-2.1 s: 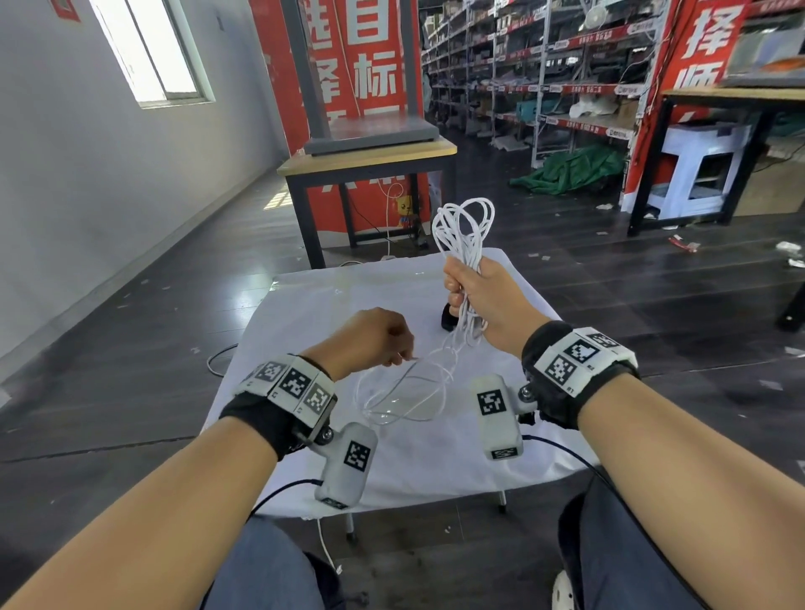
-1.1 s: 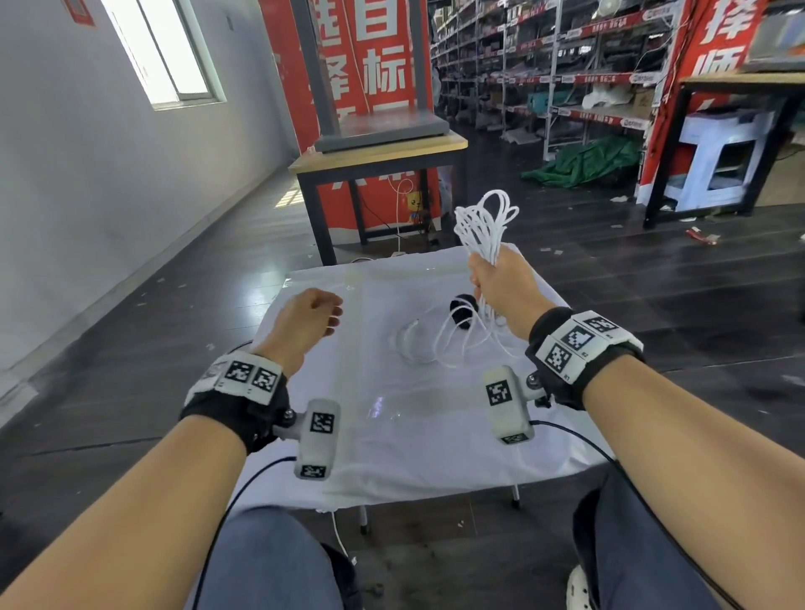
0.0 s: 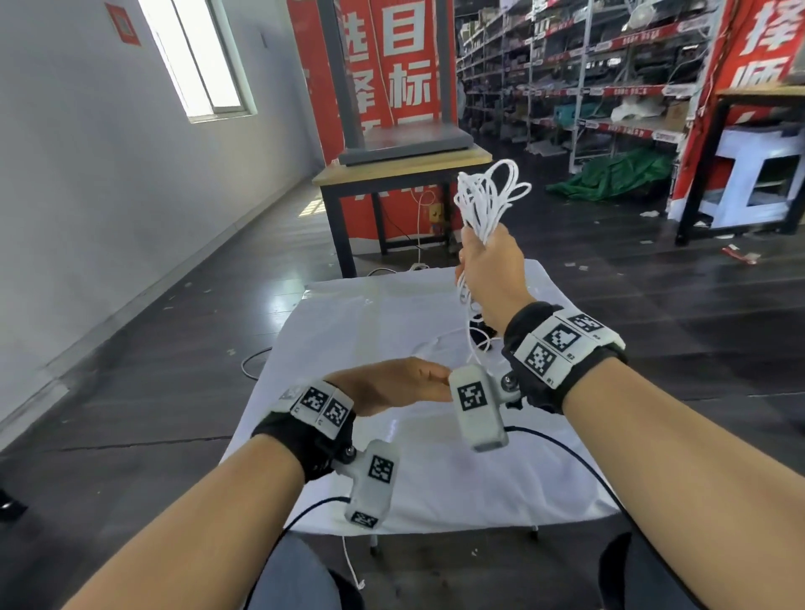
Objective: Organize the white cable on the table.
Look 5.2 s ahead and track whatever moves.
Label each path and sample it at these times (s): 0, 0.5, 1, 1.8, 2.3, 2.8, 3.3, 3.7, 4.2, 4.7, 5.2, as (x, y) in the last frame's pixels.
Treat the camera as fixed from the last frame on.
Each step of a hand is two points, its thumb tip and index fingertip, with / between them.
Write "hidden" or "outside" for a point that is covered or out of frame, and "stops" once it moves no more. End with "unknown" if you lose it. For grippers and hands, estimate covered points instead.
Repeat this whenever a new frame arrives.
white cable: (481, 245) (486, 254) (404, 319) (386, 367) (376, 347) (348, 327) (359, 309) (413, 263) (440, 260) (430, 281) (446, 283)
left hand: (459, 393)/(474, 392) (459, 396)/(469, 403) (389, 340)/(409, 350) (357, 329)/(358, 333) (340, 305)/(339, 313) (313, 288)/(311, 279) (306, 301)/(319, 295) (353, 346)/(361, 340) (265, 288)/(277, 291) (391, 376)/(403, 361) (410, 399)/(425, 397)
right hand: (470, 224)/(467, 234) (475, 232)/(478, 238) (389, 320)/(407, 333) (370, 359)/(396, 380) (353, 347)/(364, 357) (328, 331)/(336, 348) (335, 303)/(342, 317) (395, 252)/(390, 256) (428, 256)/(425, 260) (414, 270)/(413, 282) (436, 272)/(436, 283)

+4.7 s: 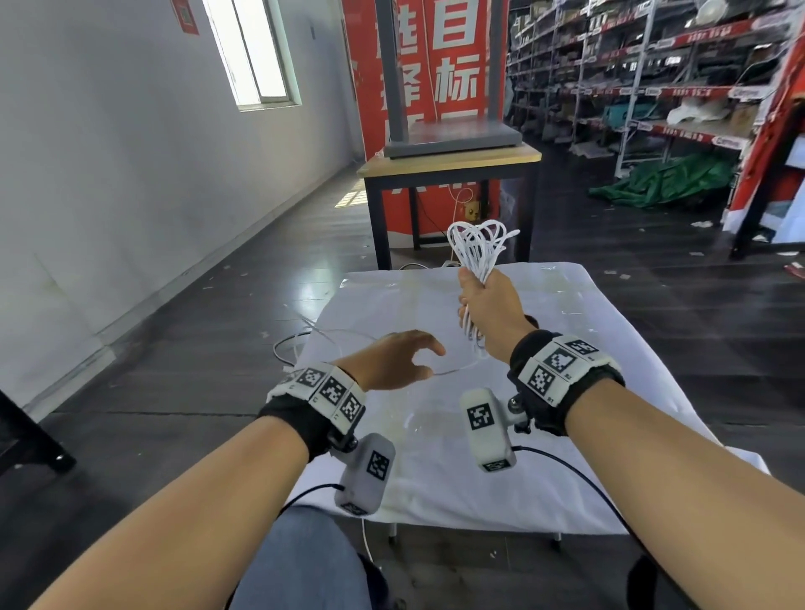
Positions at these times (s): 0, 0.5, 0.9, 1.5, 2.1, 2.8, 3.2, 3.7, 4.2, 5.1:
white cable: (478, 277) (495, 281) (467, 312) (437, 353) (431, 364) (426, 340) (426, 302) (424, 305) (454, 271) (490, 292)
left hand: (432, 369)/(443, 355) (452, 393)/(467, 393) (461, 380)/(478, 381) (416, 322)/(414, 315) (419, 371)/(424, 352) (409, 340)/(395, 333) (400, 285)/(416, 255) (391, 282)/(393, 241) (426, 362)/(441, 354) (301, 369)/(292, 361)
right hand: (463, 265)/(460, 277) (484, 269)/(483, 280) (446, 299)/(462, 324) (401, 339)/(425, 369) (412, 388)/(421, 387) (417, 360)/(434, 367) (412, 314)/(401, 314) (403, 320)/(402, 333) (435, 272)/(436, 287) (477, 293)/(477, 305)

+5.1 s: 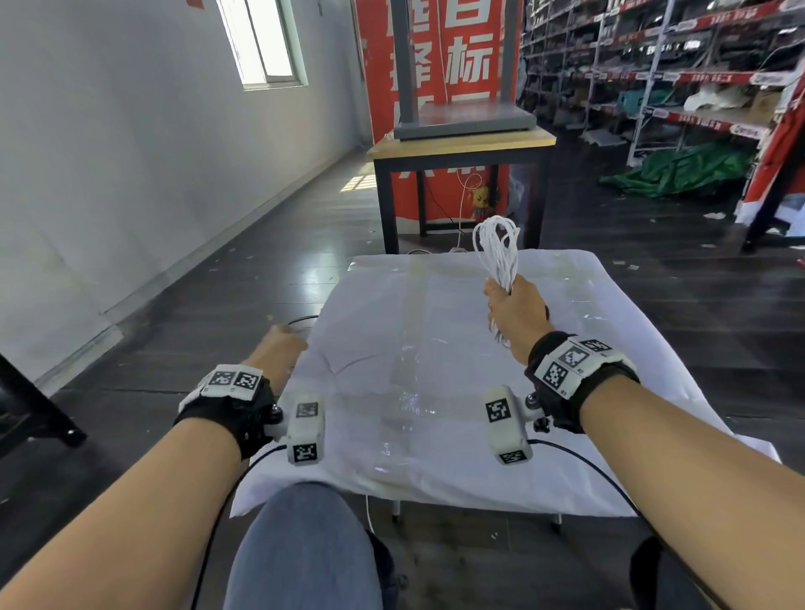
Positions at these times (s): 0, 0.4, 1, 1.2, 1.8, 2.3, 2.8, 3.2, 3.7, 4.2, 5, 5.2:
white cable: (502, 277) (473, 275) (479, 273) (456, 298) (429, 337) (433, 337) (421, 315) (429, 312) (435, 302) (463, 270) (439, 339) (441, 349)
left hand: (310, 349)/(301, 342) (406, 331)/(421, 302) (457, 378)/(469, 381) (452, 367)/(467, 369) (406, 299)/(413, 296) (416, 307)/(418, 291) (395, 259)/(399, 273) (398, 258)/(395, 267) (394, 248)/(401, 260) (454, 359)/(466, 331) (405, 317)/(407, 315) (401, 322)/(402, 318)
right hand: (490, 277)/(489, 289) (460, 276)/(458, 291) (459, 275)/(466, 290) (438, 293)/(454, 318) (419, 301)/(431, 354) (415, 328)/(426, 353) (404, 309)/(408, 326) (403, 325)/(411, 303) (420, 305)/(427, 335) (450, 261)/(447, 285) (416, 329)/(432, 363) (430, 366)/(438, 372)

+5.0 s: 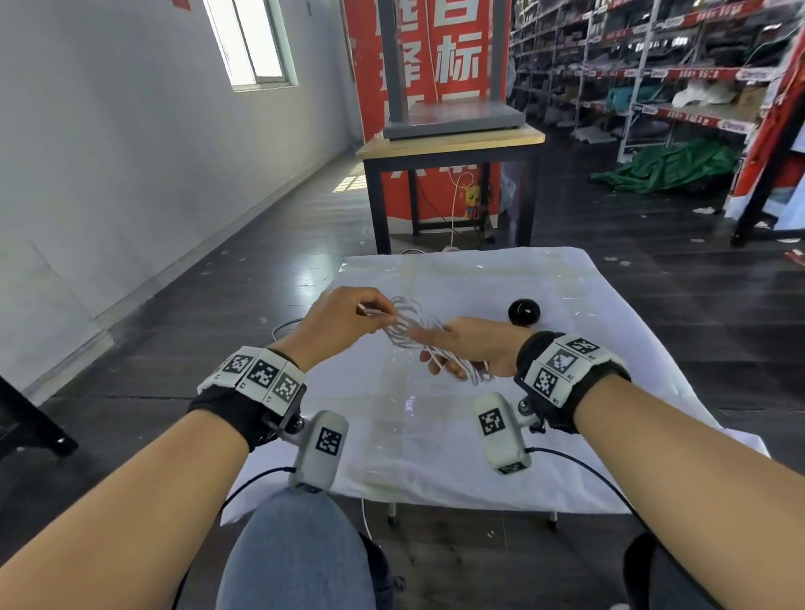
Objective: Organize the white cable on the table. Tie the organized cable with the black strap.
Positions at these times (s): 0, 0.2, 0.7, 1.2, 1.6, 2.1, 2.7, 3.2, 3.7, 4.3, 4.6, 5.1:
white cable: (430, 340) (432, 349) (428, 354) (419, 351) (435, 341) (471, 322) (558, 295) (522, 287) (446, 297) (426, 309) (433, 311) (448, 322)
black strap: (523, 312) (523, 312) (523, 312) (523, 312) (523, 312) (523, 312) (533, 310) (480, 319) (420, 320) (417, 331) (423, 333) (380, 332)
left hand: (396, 317)/(397, 315) (391, 323)/(392, 319) (410, 354)/(419, 335) (399, 346)/(394, 340) (423, 334)/(418, 331) (468, 325)/(461, 318) (504, 334)/(532, 329) (473, 311)/(476, 315) (404, 308)/(419, 306) (414, 311)/(409, 306) (411, 308)/(414, 309) (354, 300)/(355, 295)
right hand: (406, 330)/(423, 363) (422, 366)/(429, 373) (420, 374)/(422, 374) (423, 373)/(422, 367) (444, 362)/(443, 344) (468, 326)/(488, 338) (547, 281)/(544, 302) (512, 277)/(515, 293) (437, 284)/(432, 301) (418, 295)/(416, 315) (424, 301)/(423, 324) (438, 310)/(442, 330)

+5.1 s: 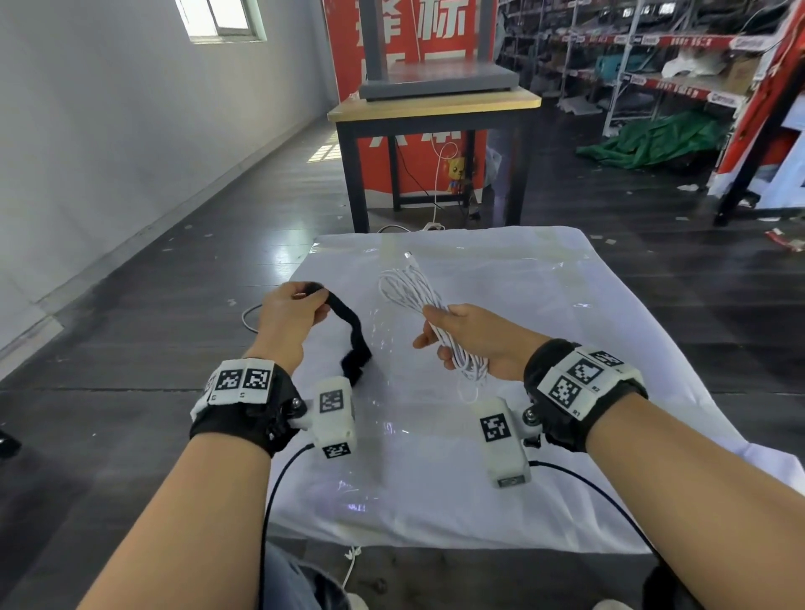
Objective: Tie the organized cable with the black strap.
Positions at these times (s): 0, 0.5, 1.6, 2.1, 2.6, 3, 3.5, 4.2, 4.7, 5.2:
white cable: (435, 321) (405, 299) (443, 304) (449, 310) (435, 348) (434, 331) (436, 324) (437, 311) (444, 299) (426, 299)
black strap: (353, 331) (405, 334) (422, 314) (419, 312) (417, 328) (417, 332) (415, 338) (412, 323) (425, 318) (419, 318)
left hand: (323, 292)/(324, 286) (371, 280)/(375, 288) (419, 315)/(416, 317) (407, 305)/(411, 293) (420, 312)/(435, 299) (423, 311)/(430, 301) (420, 309)/(423, 311) (390, 275)/(400, 243) (409, 281)/(414, 294) (405, 284)/(414, 298)
right hand: (424, 306)/(428, 331) (396, 286)/(391, 313) (439, 285)/(426, 306) (442, 290)/(429, 313) (415, 344)/(421, 366) (411, 341)/(420, 345) (424, 334)/(432, 338) (429, 289)/(427, 314) (443, 275)/(435, 297) (423, 274)/(419, 298)

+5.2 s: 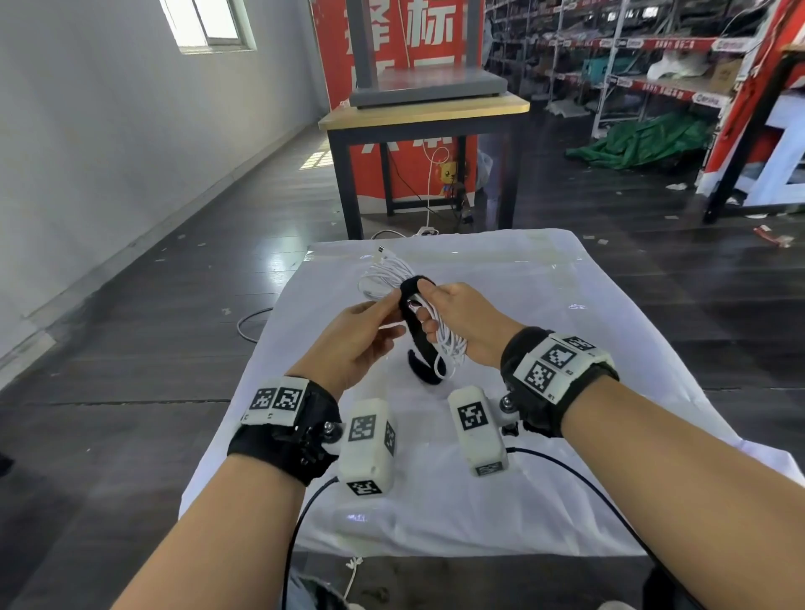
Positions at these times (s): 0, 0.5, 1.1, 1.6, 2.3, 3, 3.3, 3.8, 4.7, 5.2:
white cable: (421, 306) (427, 310) (435, 310) (420, 319) (412, 353) (407, 365) (407, 368) (424, 335) (445, 310) (453, 308)
black strap: (415, 325) (413, 333) (398, 348) (391, 347) (401, 345) (390, 322) (402, 307) (395, 300) (397, 308) (422, 337)
left hand: (400, 292)/(410, 305) (403, 289)/(418, 305) (427, 315)/(429, 322) (400, 333)/(402, 318) (358, 333)/(385, 323) (380, 293)/(389, 285) (390, 274)/(389, 257) (378, 279)/(399, 282) (376, 289)/(395, 298) (385, 319)/(381, 320)
right hand: (418, 281)/(414, 305) (424, 289)/(417, 311) (434, 285)/(431, 312) (415, 298)/(420, 322) (402, 340)/(420, 349) (388, 363)/(427, 381) (386, 361)/(411, 376) (411, 321)/(414, 342) (440, 293)/(443, 310) (449, 296)/(448, 312)

